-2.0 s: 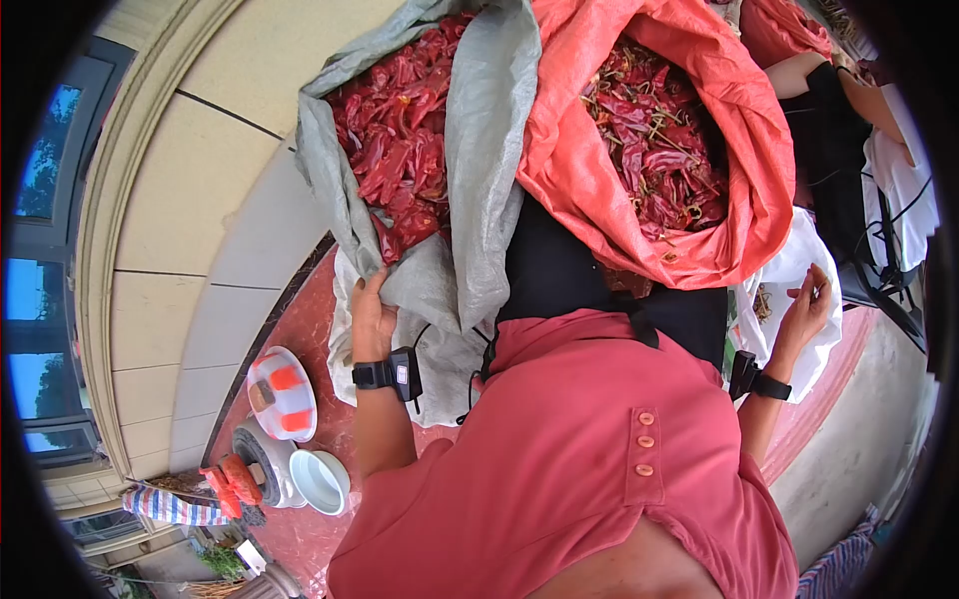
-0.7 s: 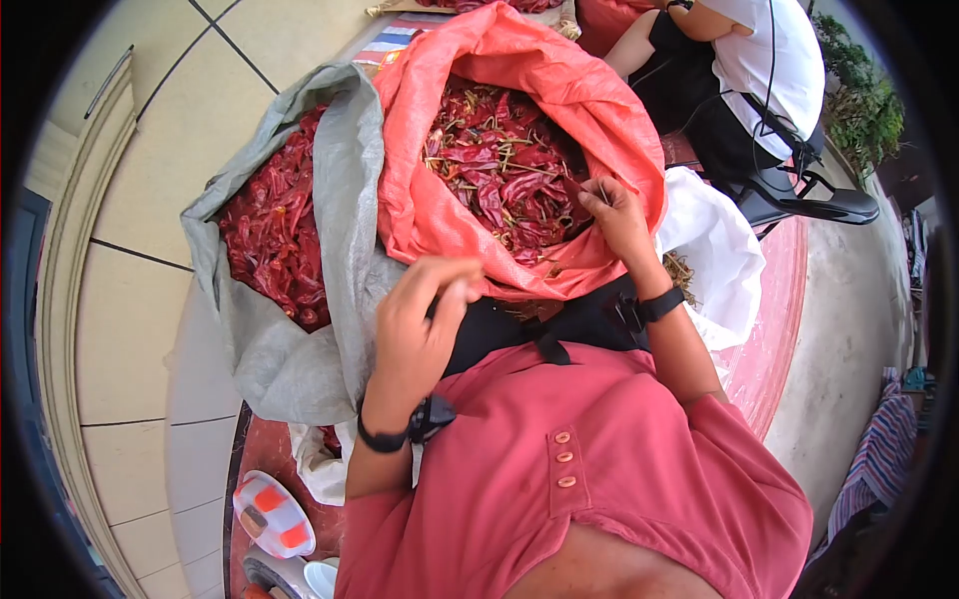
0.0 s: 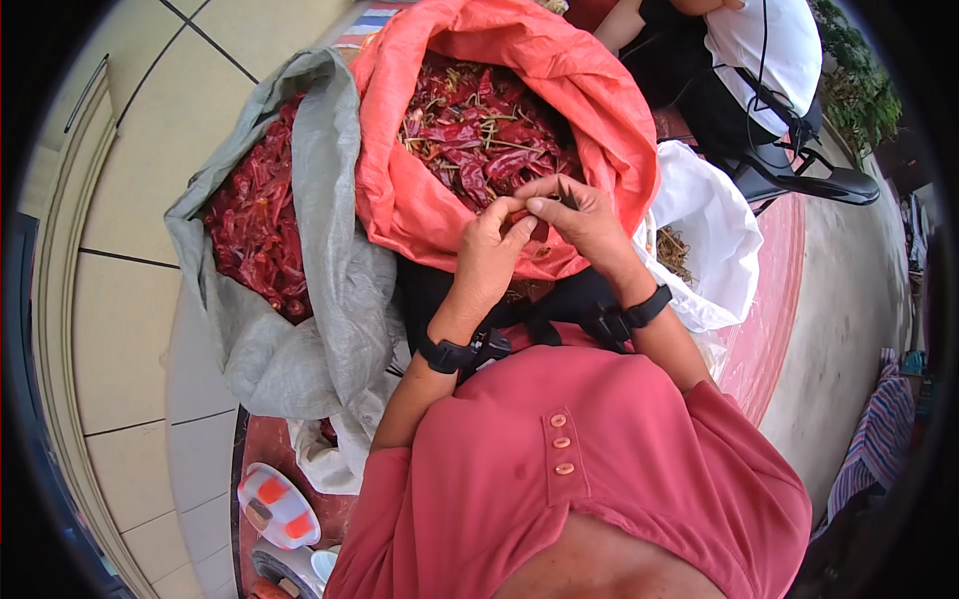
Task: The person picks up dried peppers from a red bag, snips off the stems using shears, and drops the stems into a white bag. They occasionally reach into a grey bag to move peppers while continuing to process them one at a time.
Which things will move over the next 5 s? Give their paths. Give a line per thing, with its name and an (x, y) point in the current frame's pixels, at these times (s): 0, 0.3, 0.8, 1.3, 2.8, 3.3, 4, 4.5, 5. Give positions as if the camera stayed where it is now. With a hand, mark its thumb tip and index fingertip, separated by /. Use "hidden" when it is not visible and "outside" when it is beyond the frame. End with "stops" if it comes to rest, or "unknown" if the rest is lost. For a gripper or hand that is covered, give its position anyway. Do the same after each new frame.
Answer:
small blue-handled shears: (566, 195) (567, 216) (579, 205) (704, 210) (541, 203) (572, 191) (549, 223) (709, 205) (483, 165)
dried red pepper: (524, 219) (525, 222) (545, 238) (290, 258) hidden hidden hidden hidden hidden
dried red pepper: hidden hidden hidden hidden (496, 196) (501, 222) (502, 234) (270, 267) hidden
left hand: (530, 219)/(526, 208) (531, 227)/(535, 223) (544, 239)/(541, 232) (295, 269)/(275, 227) (508, 201)/(490, 166) (510, 230)/(502, 215) (509, 234)/(515, 229) (297, 263)/(236, 247) (472, 250)/(462, 215)
right hand: (533, 198)/(523, 191) (532, 208)/(531, 202) (558, 176)/(556, 186) (693, 207)/(698, 201) (504, 194)/(503, 181) (529, 194)/(526, 184) (530, 186)/(530, 193) (701, 198)/(706, 193) (472, 178)/(486, 163)

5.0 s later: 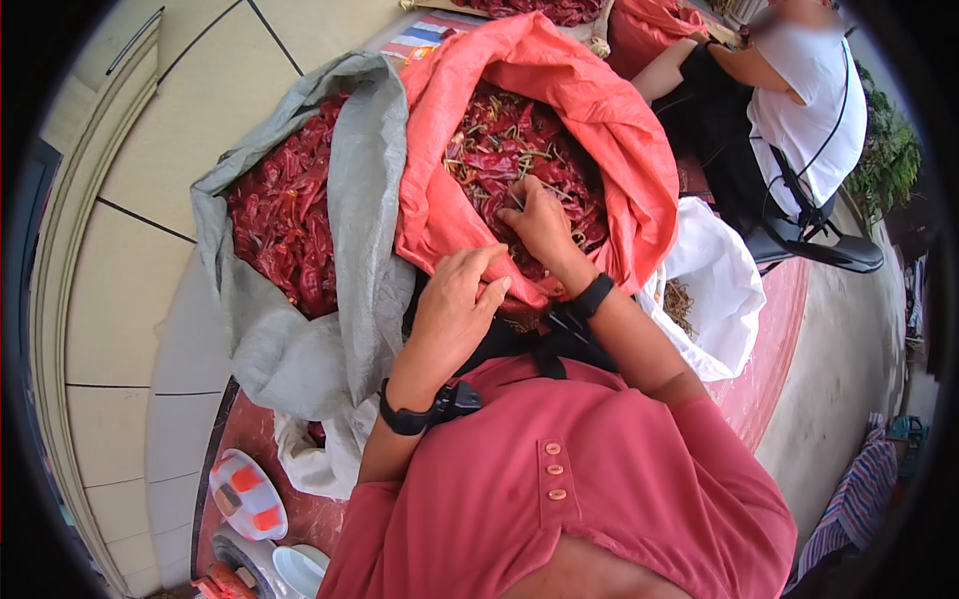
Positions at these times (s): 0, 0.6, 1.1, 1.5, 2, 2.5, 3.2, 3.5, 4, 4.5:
small blue-handled shears: (517, 199) (545, 202) (549, 230) (539, 237) (526, 247) (536, 249) (566, 252) (558, 242) (514, 282) (597, 260)
dried red pepper: hidden (523, 207) (508, 219) (492, 232) (496, 237) (507, 241) (493, 243) (499, 245) (500, 265) (525, 268)
left hand: (503, 280)/(497, 246) (484, 255)/(479, 242) (514, 227)/(500, 199) (492, 236)/(499, 220) (492, 244)/(499, 230) (505, 252)/(506, 235) (495, 247)/(506, 239) (498, 247)/(516, 243) (503, 250)/(516, 255) (514, 262)/(533, 251)
right hand: (505, 210)/(520, 197) (522, 208)/(527, 196) (511, 235)/(517, 223) (531, 242)/(538, 231) (510, 258)/(519, 242) (513, 255)/(519, 251) (523, 268)/(529, 259) (519, 242)/(510, 227) (514, 270)/(509, 256) (584, 224)/(579, 229)

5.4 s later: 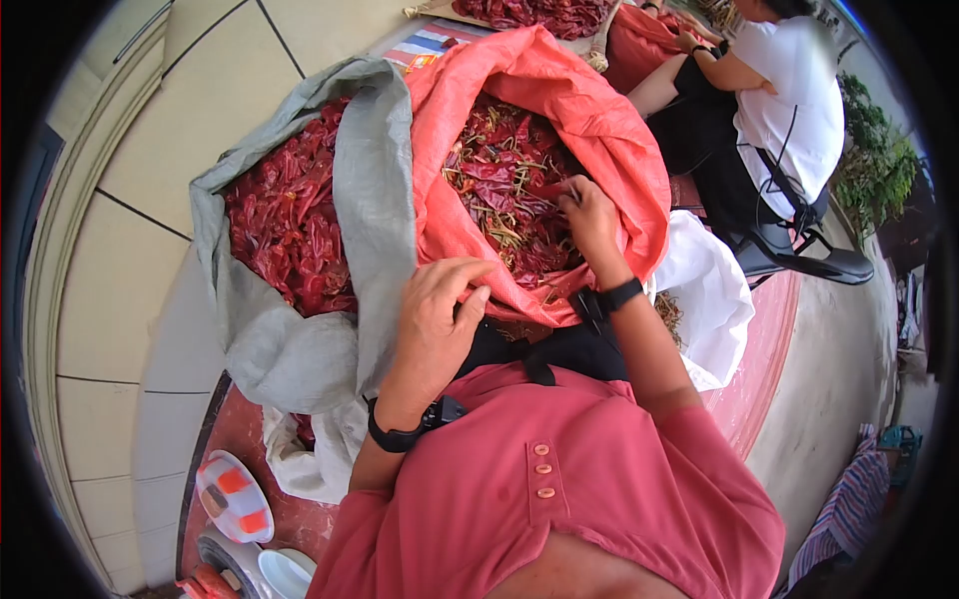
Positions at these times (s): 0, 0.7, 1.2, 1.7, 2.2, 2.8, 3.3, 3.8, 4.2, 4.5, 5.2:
small blue-handled shears: (574, 193) (552, 214) (578, 197) (599, 238) (567, 263) (566, 274) (755, 249) (611, 216) (532, 206) (567, 241) (567, 264)
dried red pepper: hidden hidden hidden (545, 229) (532, 249) (545, 269) (540, 301) hidden hidden hidden hidden
pepper stem: hidden hidden hidden (561, 218) (539, 231) (556, 253) (734, 213) hidden hidden hidden hidden
left hand: (481, 289)/(485, 262) (360, 247)/(352, 226) (458, 257)/(441, 217) (549, 240)/(541, 217) (539, 251)/(533, 237) (549, 275)/(540, 266) (543, 312)/(533, 306) (354, 263)/(325, 219) (496, 285)/(499, 268) (522, 254)/(520, 211) (536, 271)/(529, 259)
right hand: (563, 196)/(566, 183) (542, 216)/(534, 200) (554, 189)/(547, 168) (575, 220)/(574, 199) (544, 246)/(544, 239) (560, 241)/(552, 239) (747, 206)/(745, 206) (592, 236)/(592, 227) (530, 213)/(536, 203) (546, 246)/(549, 239) (546, 241)/(544, 249)

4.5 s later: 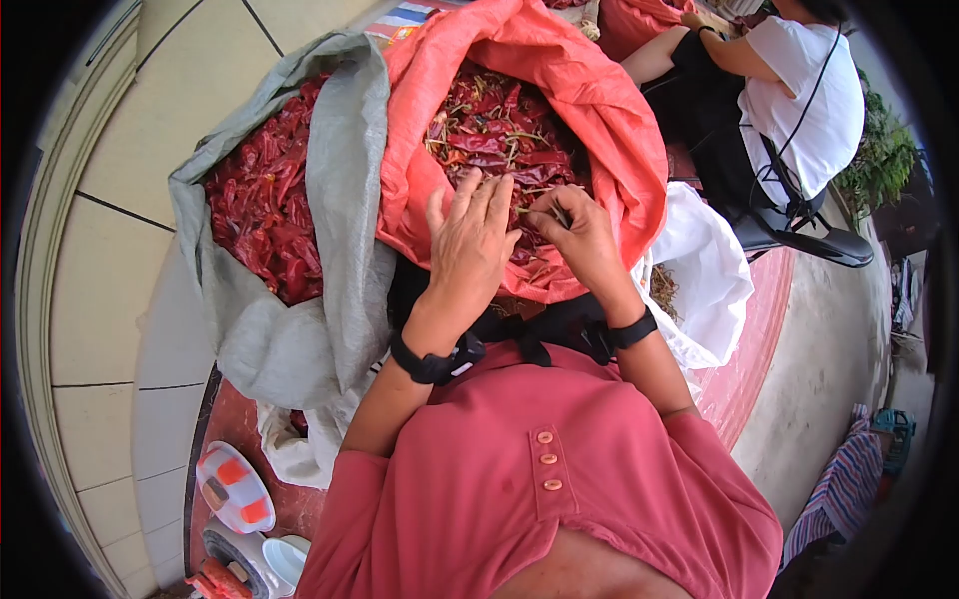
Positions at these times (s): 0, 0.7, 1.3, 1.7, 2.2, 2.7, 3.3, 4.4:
small blue-handled shears: (560, 214) (561, 239) (719, 237) (668, 222) (604, 208) (660, 291) (610, 197) (626, 200)
dried red pepper: (524, 219) (524, 236) (328, 235) hidden hidden hidden hidden hidden
dried red pepper: hidden hidden hidden hidden hidden hidden (525, 155) (588, 198)
long pale stem: hidden (561, 189) (561, 189) (567, 187) (574, 184) (669, 250) hidden hidden
left hand: (512, 228)/(509, 182) (527, 246)/(519, 234) (352, 237)/(325, 206) (502, 261)/(503, 229) (498, 221)/(495, 211) (500, 156)/(496, 135) (527, 166)/(521, 142) (582, 208)/(575, 196)
right hand: (538, 220)/(541, 211) (538, 214)/(536, 222) (707, 216)/(713, 210) (576, 203)/(570, 184) (587, 204)/(589, 197) (688, 280)/(666, 262) (589, 185)/(575, 183) (606, 184)/(608, 191)

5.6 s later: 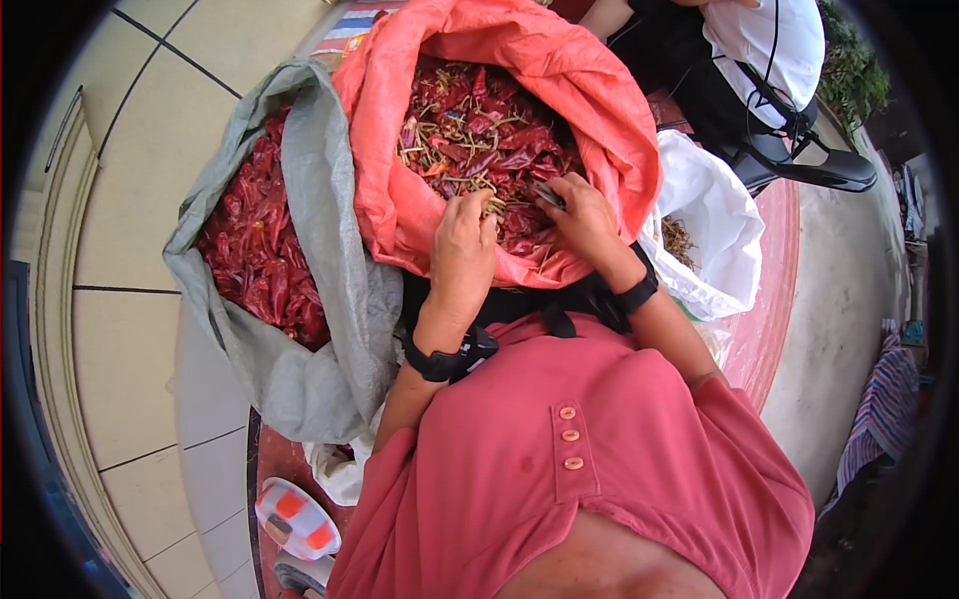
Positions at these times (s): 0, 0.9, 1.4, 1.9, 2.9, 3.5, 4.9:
small blue-handled shears: (550, 196) (557, 219) (574, 216) (570, 220) (559, 228) (551, 228) (537, 237)
dried red pepper: hidden (530, 215) (534, 221) (529, 213) (510, 214) (507, 221) (507, 233)
left hand: (493, 218)/(487, 193) (531, 219)/(521, 214) (539, 221)/(537, 225) (523, 215)/(541, 199) (508, 220)/(505, 201) (508, 227)/(507, 211) (497, 223)/(511, 230)
right hand: (542, 208)/(547, 192) (537, 204)/(538, 197) (557, 186)/(556, 194) (680, 207)/(697, 211) (545, 254)/(544, 215) (538, 246)/(540, 218) (523, 263)/(532, 221)

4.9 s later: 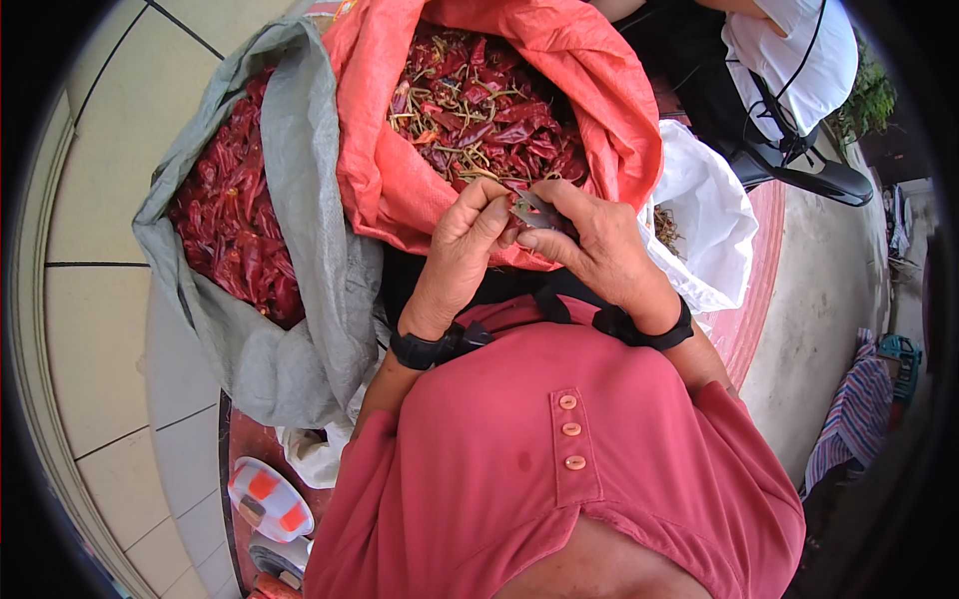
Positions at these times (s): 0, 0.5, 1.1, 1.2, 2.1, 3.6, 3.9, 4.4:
small blue-handled shears: (541, 216) (536, 215) (534, 219) (534, 218) (533, 225) (542, 228) (534, 224) (568, 252)
dried red pepper: (508, 210) (498, 211) (493, 213) (496, 214) (507, 220) (517, 224) (514, 223) (531, 232)
left hand: (498, 198)/(513, 206) (495, 202)/(499, 211) (488, 202)/(494, 215) (491, 201)/(493, 212) (504, 220)/(503, 219) (519, 230)/(521, 232) (520, 233)/(520, 228) (521, 236)/(528, 237)
right hand: (525, 243)/(536, 198) (524, 237)/(531, 194) (528, 241)/(536, 202) (527, 240)/(536, 201) (528, 231)/(521, 231) (526, 249)/(541, 229) (525, 245)/(544, 226) (557, 225)/(548, 252)

